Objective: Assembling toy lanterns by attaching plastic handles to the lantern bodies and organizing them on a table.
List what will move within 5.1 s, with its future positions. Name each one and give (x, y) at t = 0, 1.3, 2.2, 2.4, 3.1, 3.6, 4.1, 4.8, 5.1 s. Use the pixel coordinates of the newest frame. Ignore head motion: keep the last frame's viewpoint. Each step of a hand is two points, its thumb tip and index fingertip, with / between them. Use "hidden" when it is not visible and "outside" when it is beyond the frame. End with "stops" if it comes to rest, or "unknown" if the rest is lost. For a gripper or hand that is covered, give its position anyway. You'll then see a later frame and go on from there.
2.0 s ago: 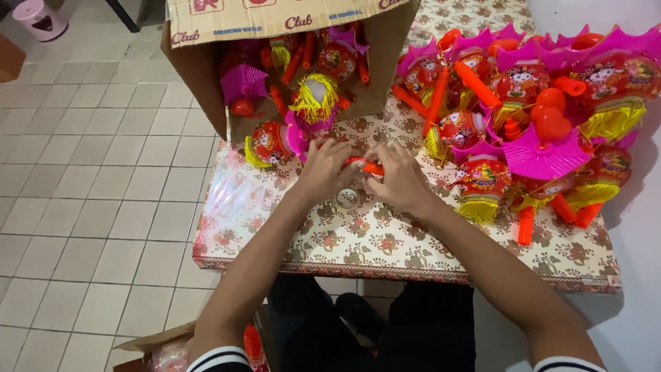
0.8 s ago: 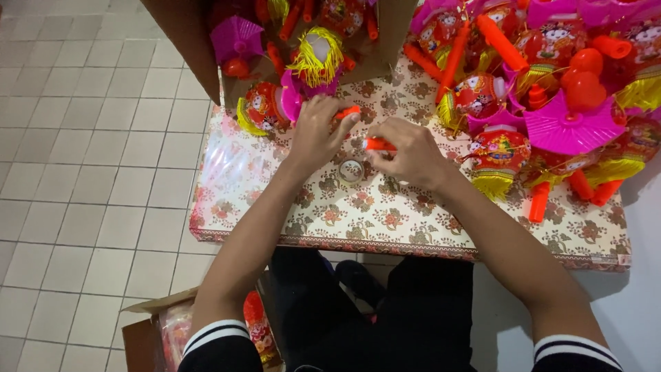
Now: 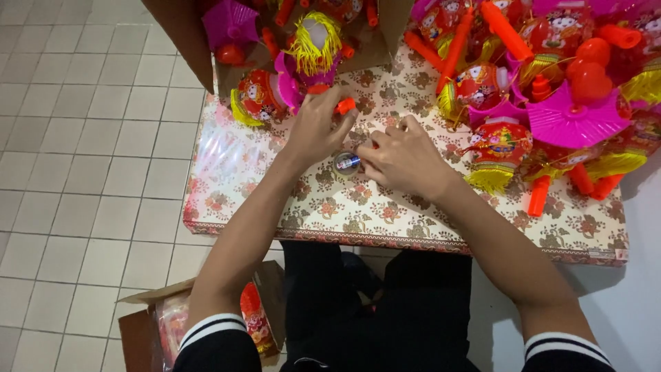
red toy lantern with pink roof and yellow tassel: (261, 95) (261, 95) (261, 95) (261, 95) (261, 95) (261, 95) (261, 95) (309, 103) (328, 98)
orange plastic handle tube: hidden (383, 126) (384, 122) (379, 118) (386, 125) (384, 122) (385, 125) (407, 101) (408, 103)
orange handle cap: (345, 105) (353, 108) (366, 119) (363, 116) (363, 120) (359, 116) (361, 119) (397, 80) (400, 63)
left hand: (357, 112)/(353, 102) (361, 118)/(364, 99) (372, 127)/(374, 113) (368, 120)/(372, 109) (371, 129)/(377, 113) (368, 123)/(372, 109) (370, 126)/(370, 115) (327, 94)/(320, 56) (344, 124)/(321, 72)
right hand: (364, 163)/(368, 157) (379, 133)/(380, 120) (378, 130)/(379, 118) (385, 125)/(386, 113) (378, 135)/(382, 119) (375, 134)/(380, 113) (377, 137)/(379, 117) (414, 90)/(393, 113) (412, 91)/(398, 82)

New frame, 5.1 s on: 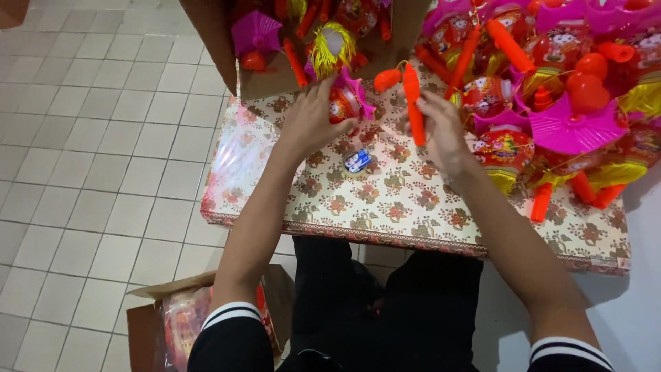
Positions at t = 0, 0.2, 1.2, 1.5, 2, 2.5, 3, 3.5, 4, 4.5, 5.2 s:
red toy lantern with pink roof and yellow tassel: (342, 102) (345, 100) (359, 91) (338, 80) (344, 82) (340, 83) (359, 98) (366, 97) (362, 91) (361, 93) (344, 98)
left hand: (355, 129)/(336, 80) (362, 113)/(342, 84) (352, 97)/(333, 82) (330, 93)/(318, 73) (352, 113)/(340, 81) (335, 88)/(309, 78) (346, 111)/(344, 75) (353, 105)/(355, 75) (350, 103)/(350, 81) (354, 111)/(352, 81) (330, 100)/(337, 72)
right hand: (419, 100)/(406, 92) (413, 105)/(408, 95) (384, 131)/(392, 122) (378, 142)/(377, 137) (377, 138)/(380, 135) (379, 142)/(375, 144) (390, 129)/(388, 120) (386, 127)/(384, 115) (379, 132)/(374, 107) (383, 123)/(376, 112) (388, 131)/(382, 135)

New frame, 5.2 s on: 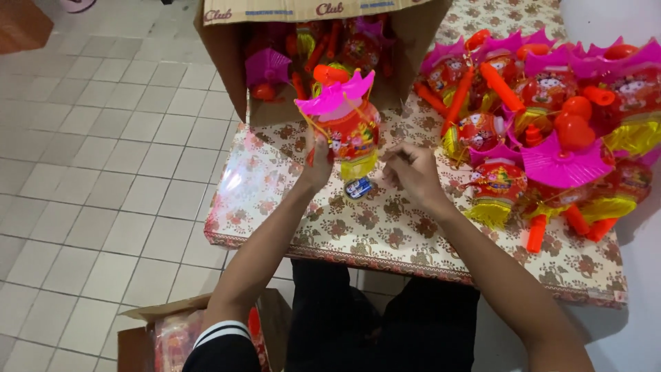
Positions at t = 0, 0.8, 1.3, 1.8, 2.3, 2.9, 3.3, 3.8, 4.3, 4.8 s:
red toy lantern with pink roof and yellow tassel: (348, 126) (390, 112) (532, 150) outside (657, 154) (653, 173) (635, 191) (611, 200) stops
orange plastic handle tube: hidden (463, 99) (631, 155) outside outside outside hidden hidden hidden hidden
orange handle cap: hidden (467, 64) (655, 114) hidden hidden hidden hidden hidden hidden hidden
red toy lantern with pink roof and yellow tassel: (330, 85) (330, 85) (330, 85) (330, 85) (330, 85) (330, 85) (330, 85) (330, 85) (329, 84) (407, 82)
left hand: (335, 128)/(342, 102) (374, 96)/(367, 74) (533, 163)/(532, 130) outside outside (637, 175)/(637, 150) (470, 145)/(472, 141) (315, 98)/(315, 109) (308, 107)/(315, 104) (382, 139)/(325, 69)
right hand: (389, 157)/(383, 160) (463, 130)/(469, 107) (604, 194)/(647, 145) outside outside outside (651, 225)/outside (388, 141)/(398, 116) (325, 109)/(336, 69) (406, 101)/(435, 79)

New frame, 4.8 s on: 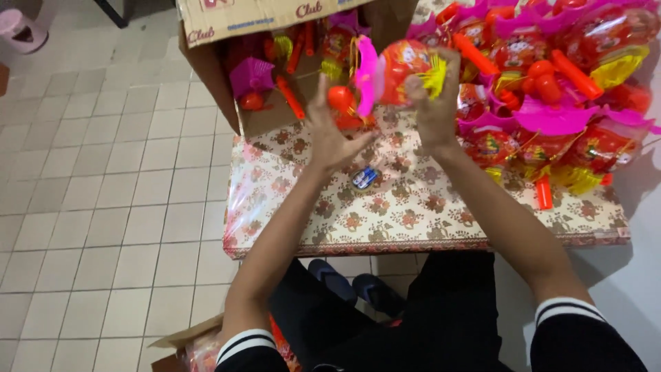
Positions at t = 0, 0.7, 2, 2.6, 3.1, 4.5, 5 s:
red toy lantern with pink roof and yellow tassel: (401, 73) (386, 112) (391, 100) stops
orange plastic handle tube: (351, 121) (358, 154) (368, 135) (368, 140) (372, 137) (385, 136) (326, 114)
left hand: (383, 131)/(320, 74) (345, 111)/(349, 121) (352, 120)/(350, 129) (351, 118)/(341, 133) (357, 122)/(349, 129) (382, 141)/(370, 119) (334, 113)/(323, 98)
right hand: (404, 92)/(427, 66) (391, 115)/(404, 113) (368, 145)/(368, 136) (368, 151)/(371, 137) (369, 141)/(368, 134) (375, 142)/(385, 127) (361, 172)/(366, 159)

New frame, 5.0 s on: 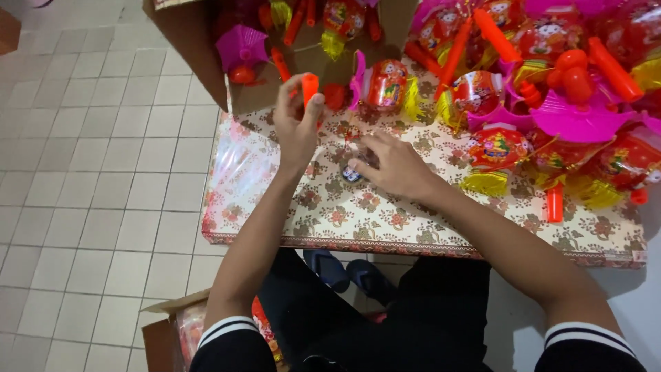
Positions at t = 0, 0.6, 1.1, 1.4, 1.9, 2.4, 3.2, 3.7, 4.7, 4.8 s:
orange plastic handle tube: (311, 95) (349, 124) (356, 129) (352, 126) (353, 129) (353, 129) (358, 131) (362, 136) (400, 122) (404, 126)
blue and white batteries: (352, 173) (361, 158) (383, 119) (379, 118) (395, 109) (378, 121) (398, 115) (403, 108) (413, 93) (416, 92)
left hand: (320, 95)/(309, 76) (362, 126)/(356, 121) (370, 136)/(362, 128) (366, 129)/(362, 116) (367, 133)/(361, 126) (368, 131)/(367, 130) (372, 134)/(371, 127) (375, 141)/(372, 131) (330, 121)/(343, 105) (317, 128)/(325, 108)
right hand: (349, 164)/(358, 148) (363, 163)/(365, 152) (389, 111)/(384, 108) (381, 117)/(376, 110) (388, 116)/(395, 117) (368, 134)/(372, 111) (411, 104)/(415, 104) (381, 122)/(405, 91) (405, 109)/(392, 98) (410, 106)/(398, 99)

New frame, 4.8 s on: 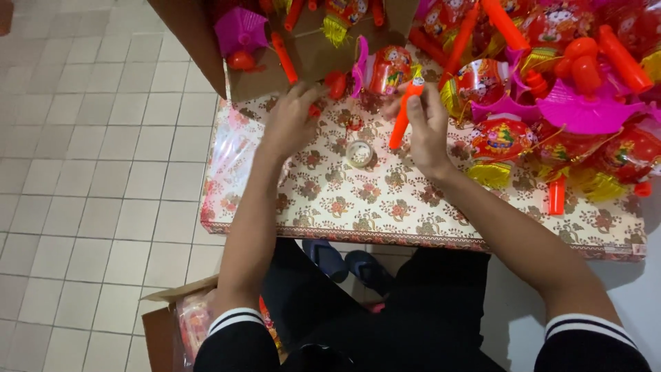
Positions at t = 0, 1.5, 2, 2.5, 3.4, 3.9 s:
orange plastic handle tube: (405, 116) (372, 119) (364, 121) (363, 123) (365, 119) (374, 119)
orange handle cap: (314, 110) (348, 119) stops
left hand: (316, 117)/(325, 97) (357, 126)/(363, 112) (364, 132)/(368, 115) (363, 131)/(365, 117) (362, 127)/(363, 112) (363, 126)/(362, 112)
right hand: (412, 96)/(399, 88) (370, 128)/(368, 112) (368, 130)/(369, 117) (368, 129)/(369, 117) (372, 125)/(373, 115) (380, 128)/(377, 112)

